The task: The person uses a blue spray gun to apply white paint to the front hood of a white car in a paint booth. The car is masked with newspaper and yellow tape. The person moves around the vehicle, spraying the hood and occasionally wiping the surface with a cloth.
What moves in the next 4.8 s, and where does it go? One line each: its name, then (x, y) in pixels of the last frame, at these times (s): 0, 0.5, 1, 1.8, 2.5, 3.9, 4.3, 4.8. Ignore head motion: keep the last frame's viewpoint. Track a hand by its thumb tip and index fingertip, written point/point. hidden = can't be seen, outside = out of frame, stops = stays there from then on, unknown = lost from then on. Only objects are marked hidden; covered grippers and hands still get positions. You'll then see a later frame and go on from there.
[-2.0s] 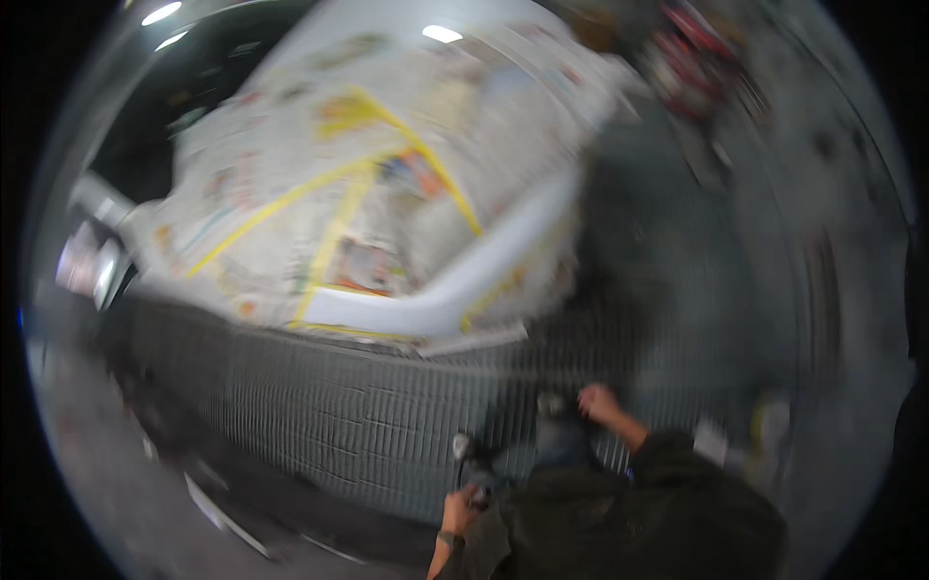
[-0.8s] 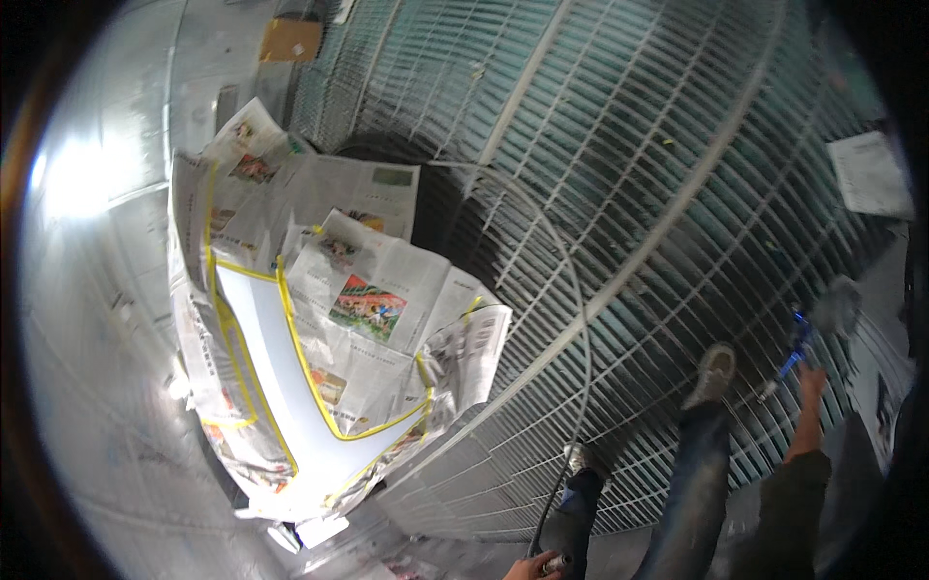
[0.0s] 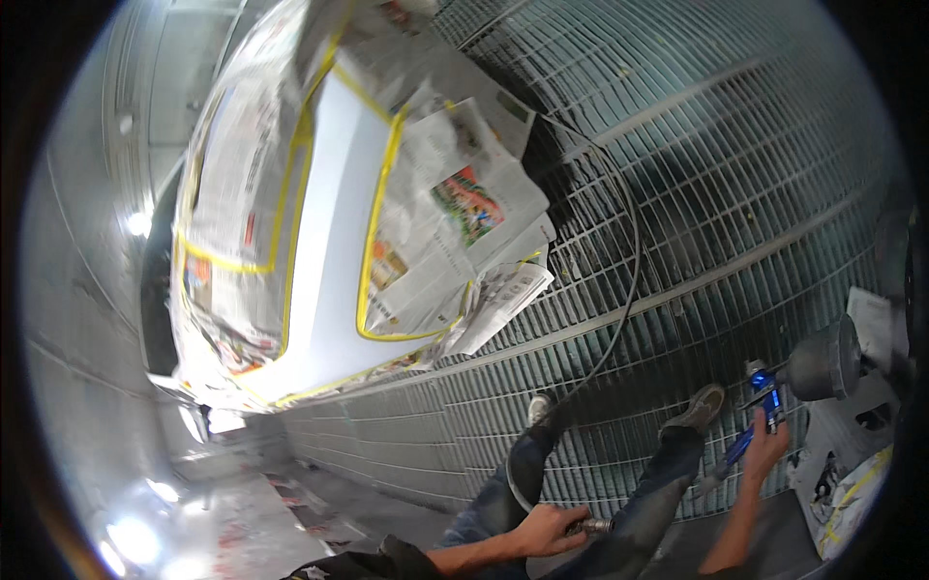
blue spray gun with grey cup: (769, 389) (308, 516) hidden hidden hidden (240, 552) stops
grey air hose: (617, 336) (405, 402) outside (214, 568) outside outside stops
left hand: (584, 535)/(584, 522) (408, 579)/(427, 550) outside outside outside (292, 559)/(296, 551) (296, 560)/(300, 553) (248, 564)/(238, 559)
right hand: (764, 411)/(764, 419) (362, 543)/(372, 548) unknown

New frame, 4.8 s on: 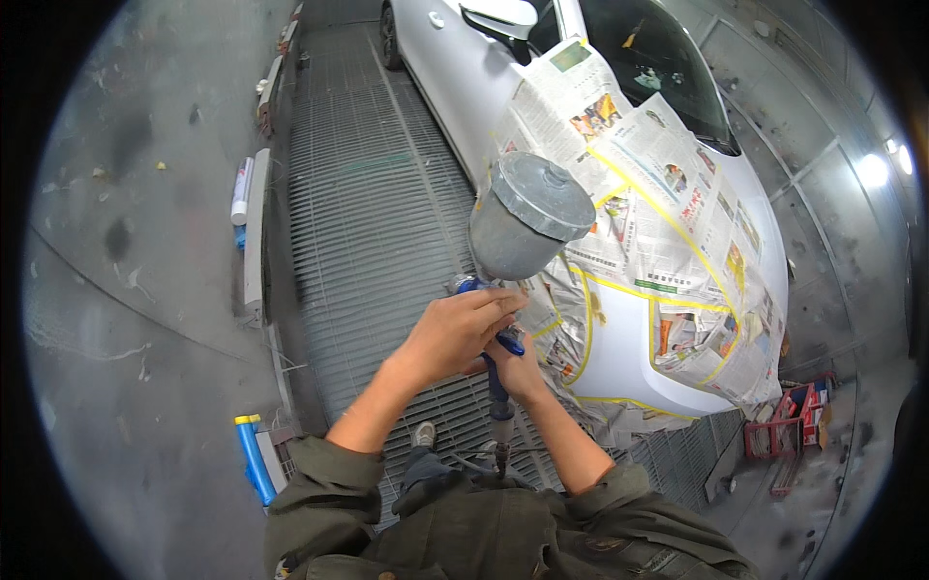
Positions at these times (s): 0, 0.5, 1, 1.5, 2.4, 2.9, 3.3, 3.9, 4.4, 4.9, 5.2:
blue spray gun with grey cup: (493, 275) (497, 284) (491, 289) (489, 287) (475, 282) (469, 287) (467, 291) (461, 296) (452, 299) stops
left hand: (507, 320)/(522, 301) (501, 332)/(518, 319) (499, 345)/(515, 328) (472, 332)/(466, 324) (487, 383)/(499, 381) (487, 386)/(502, 386) (507, 391)/(513, 378) (507, 392)/(502, 382) (499, 394)/(495, 386) stops
right hand: (482, 332)/(474, 326) (477, 345)/(471, 337) (474, 355)/(469, 345) (482, 318)/(472, 313) (469, 308)/(461, 300) (464, 312)/(455, 315) (459, 315)/(452, 318) (482, 320)/(498, 316) (477, 324)/(496, 322) stops

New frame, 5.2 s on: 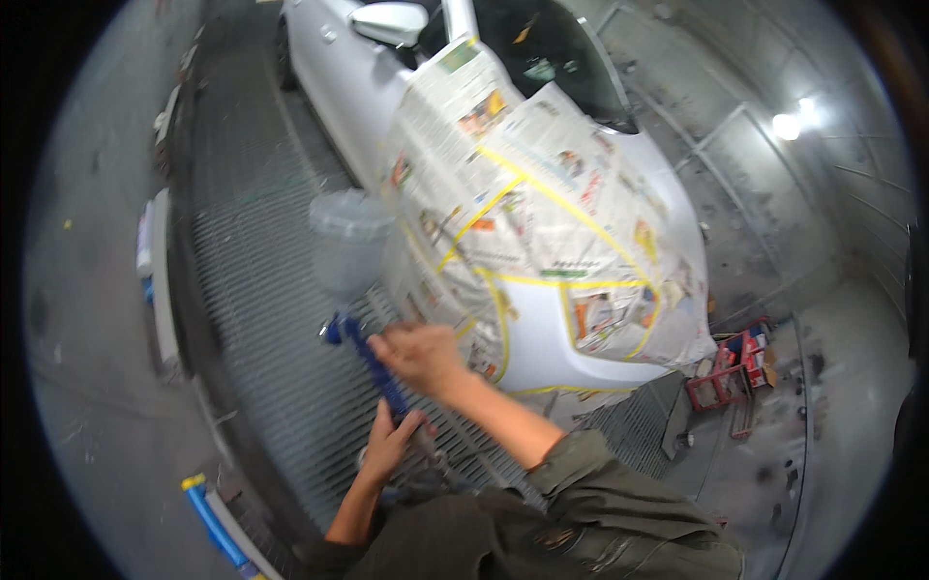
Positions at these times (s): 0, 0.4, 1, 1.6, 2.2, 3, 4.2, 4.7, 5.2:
blue spray gun with grey cup: (348, 325) (345, 323) (369, 315) (372, 313) (380, 310) (380, 309) (375, 312) (374, 311) (368, 315)
left hand: (415, 412)/(410, 402) (412, 412)/(405, 399) (431, 405)/(426, 397) stops
right hand: (374, 341)/(394, 342) (373, 352)/(384, 334) (364, 343)/(360, 349) (373, 337)/(366, 343) (378, 336)/(373, 339) (379, 332)/(372, 338) (395, 329)/(415, 331) (374, 335)/(365, 331) (363, 339)/(365, 347)

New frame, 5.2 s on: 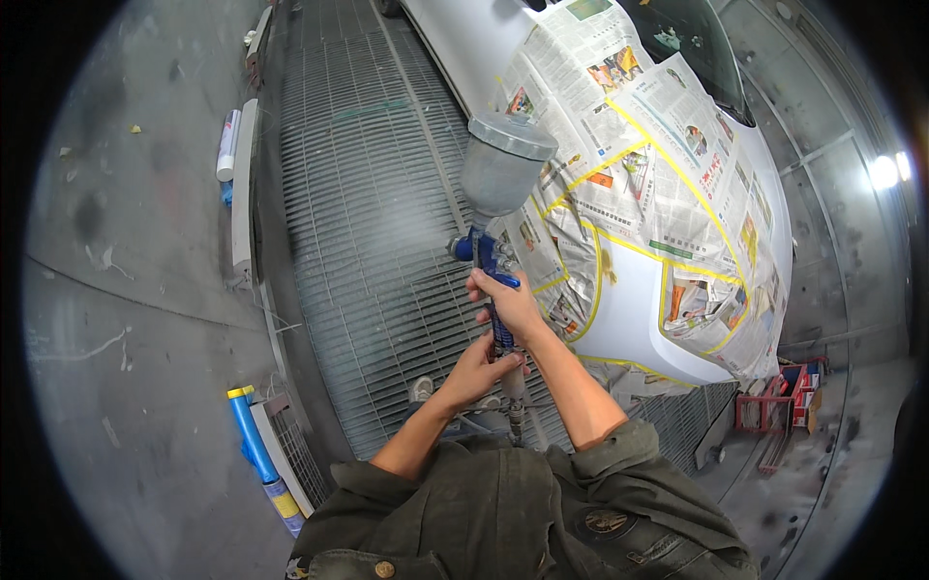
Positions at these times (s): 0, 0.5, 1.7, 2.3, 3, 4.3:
blue spray gun with grey cup: (482, 246) (494, 250) (719, 439) (710, 443) (672, 361) (573, 380)
grey air hose: (511, 429) (523, 420) (696, 405) (686, 399) (587, 356) (520, 358)
folded pale yellow cloth: hidden hidden (766, 304) (781, 324) (627, 167) (528, 248)
left hand: (519, 356)/(522, 346) (521, 362)/(523, 345) (763, 305)/(764, 292) (777, 310)/(782, 308) (638, 183)/(625, 171) (521, 244)/(531, 237)
right hand: (473, 271)/(471, 280) (487, 279)/(482, 274) (714, 438)/(709, 424) (706, 441)/(701, 428) (657, 362)/(652, 349) (556, 385)/(573, 363)

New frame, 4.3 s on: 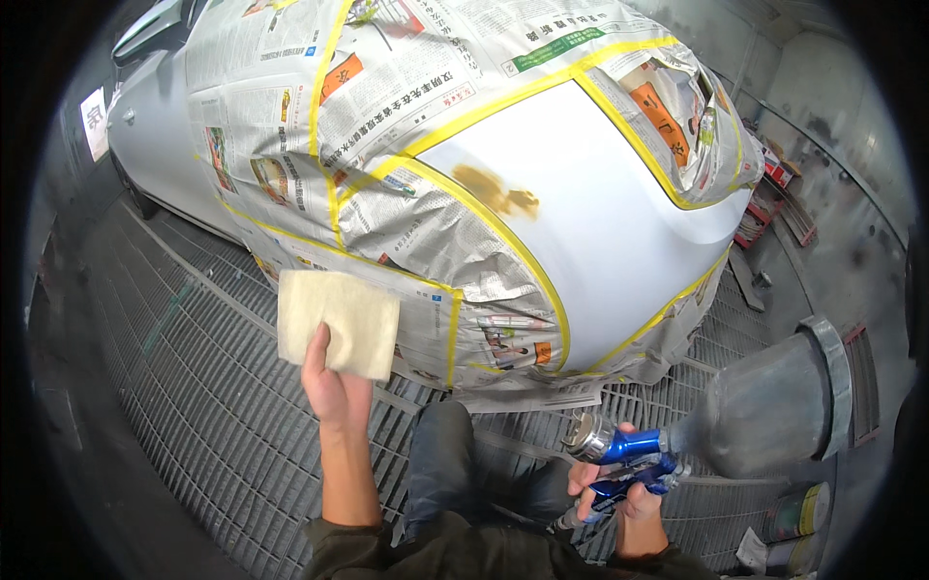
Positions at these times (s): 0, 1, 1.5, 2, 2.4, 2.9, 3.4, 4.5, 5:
blue spray gun with grey cup: (653, 449) (624, 468) (609, 470) (640, 524) (672, 496) (667, 465) (672, 467) (680, 487) (630, 449)
grey air hose: (520, 519) hidden hidden (584, 523) hidden hidden hidden (585, 539) (639, 493)
folded pale yellow cloth: (340, 322) (556, 143) (541, 182) (578, 343) (547, 357) (696, 240) (721, 212) (588, 313) (525, 431)
left hand: (318, 327)/(330, 297) (555, 179)/(591, 127) (532, 211)/(585, 175) (571, 353)/(599, 345) (538, 373)/(553, 367) (678, 259)/(707, 249) (711, 234)/(719, 227) (572, 330)/(607, 329) (524, 434)/(514, 426)
right hand: (635, 492)/(620, 421) (605, 506)/(603, 443) (593, 501)/(593, 442) (610, 544)/(628, 488) (654, 515)/(669, 471) (658, 481)/(654, 454) (671, 480)/(655, 466) (662, 501)/(648, 486) (610, 456)/(603, 447)

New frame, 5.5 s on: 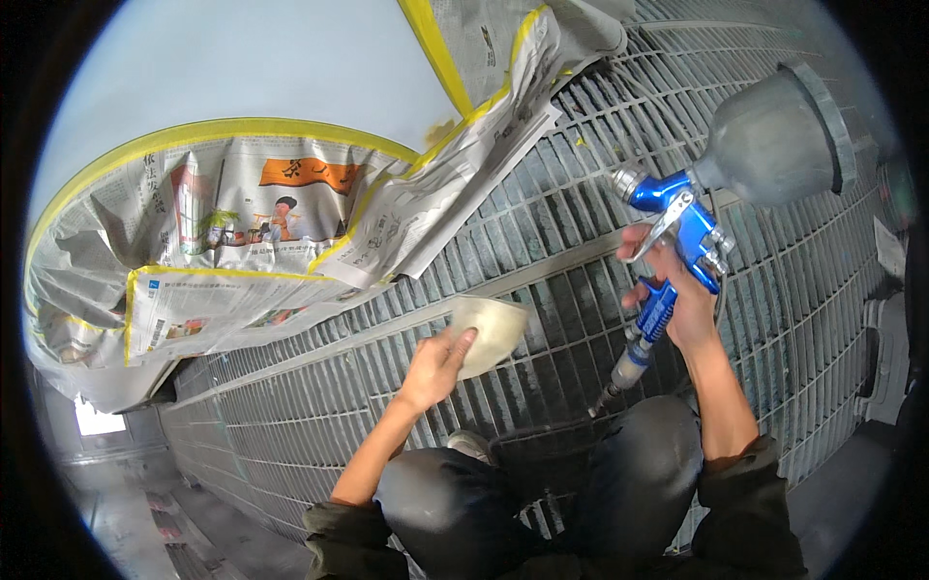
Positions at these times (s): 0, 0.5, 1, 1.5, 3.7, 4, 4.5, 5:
blue spray gun with grey cup: (679, 203) (637, 252) (612, 272) (634, 272) (600, 257) (595, 240) (621, 239) (610, 270)
grey air hose: (537, 432) (490, 461) (661, 384) (686, 366) (700, 361) (708, 354) stops
folded pale yellow cloth: (488, 333) (455, 325) (442, 344) hidden (419, 419) (409, 435) (415, 440) (435, 458)
left hand: (474, 332)/(466, 347) (438, 329)/(449, 326) (425, 326)/(425, 282) (379, 206)/(411, 151) (392, 373)/(400, 357) (379, 395)/(388, 376) (380, 405)/(388, 385) (438, 430)/(435, 411)
right hand: (667, 245)/(639, 224) (641, 291)/(588, 290) (583, 315)/(574, 297) (600, 323)/(581, 309) (573, 300)/(562, 288) (563, 287)/(554, 278) (584, 283)/(575, 271) (583, 320)/(569, 307)

